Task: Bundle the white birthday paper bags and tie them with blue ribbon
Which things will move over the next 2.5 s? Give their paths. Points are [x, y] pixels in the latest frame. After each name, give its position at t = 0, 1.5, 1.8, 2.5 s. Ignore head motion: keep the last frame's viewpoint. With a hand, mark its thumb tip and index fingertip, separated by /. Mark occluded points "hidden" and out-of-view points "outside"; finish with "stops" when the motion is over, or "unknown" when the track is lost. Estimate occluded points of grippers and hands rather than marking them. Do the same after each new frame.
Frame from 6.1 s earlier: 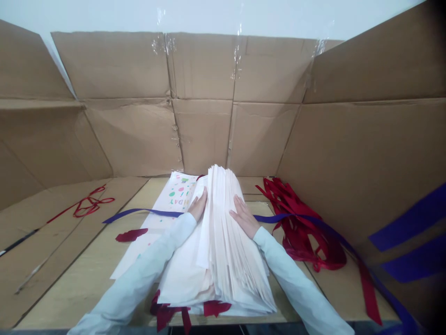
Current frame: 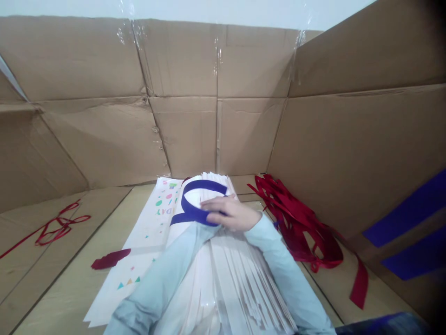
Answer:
blue ribbon: [195, 212] [219, 208] [223, 197] [213, 194]
right hand: [206, 213]/[199, 213] [240, 176]/[238, 185] [244, 175]/[241, 187] [249, 166]/[246, 175]

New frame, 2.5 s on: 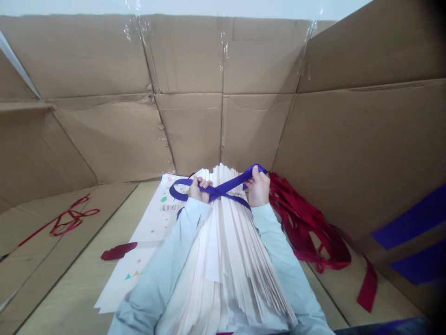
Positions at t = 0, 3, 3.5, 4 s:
blue ribbon: [217, 192] [212, 196] [213, 199] [210, 201]
left hand: [196, 175]/[200, 181] [182, 186]/[195, 177] [182, 186]/[192, 183] [177, 184]/[180, 192]
right hand: [254, 164]/[251, 172] [253, 186]/[248, 184] [257, 191]/[251, 186] [268, 178]/[265, 187]

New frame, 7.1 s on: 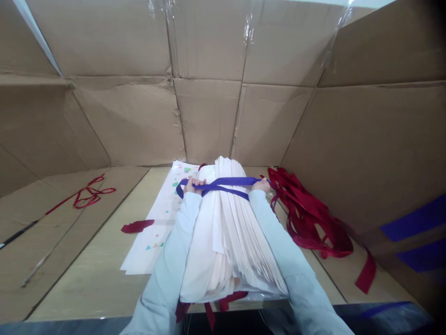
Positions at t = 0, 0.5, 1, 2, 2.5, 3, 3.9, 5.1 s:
stack of white birthday paper bags: [226, 231] [228, 232] [225, 232] [226, 216] [225, 229] stops
blue ribbon: [216, 186] [219, 190] [222, 192] [225, 187] [221, 195] [220, 192] [221, 194] [226, 194]

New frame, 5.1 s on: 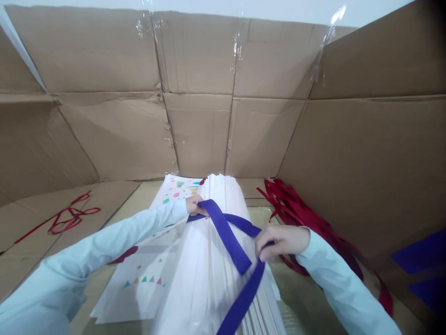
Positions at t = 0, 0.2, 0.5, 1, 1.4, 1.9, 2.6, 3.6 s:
blue ribbon: [217, 218] [214, 223] [207, 219] [208, 213] [209, 212] [209, 213] [216, 214] [218, 214]
right hand: [257, 258]/[259, 265] [222, 229]/[233, 227] [212, 220]/[218, 203] [214, 218]/[210, 211] [213, 211]/[210, 208] [213, 213]/[214, 213] [219, 205]/[224, 206] [274, 174]/[275, 177]

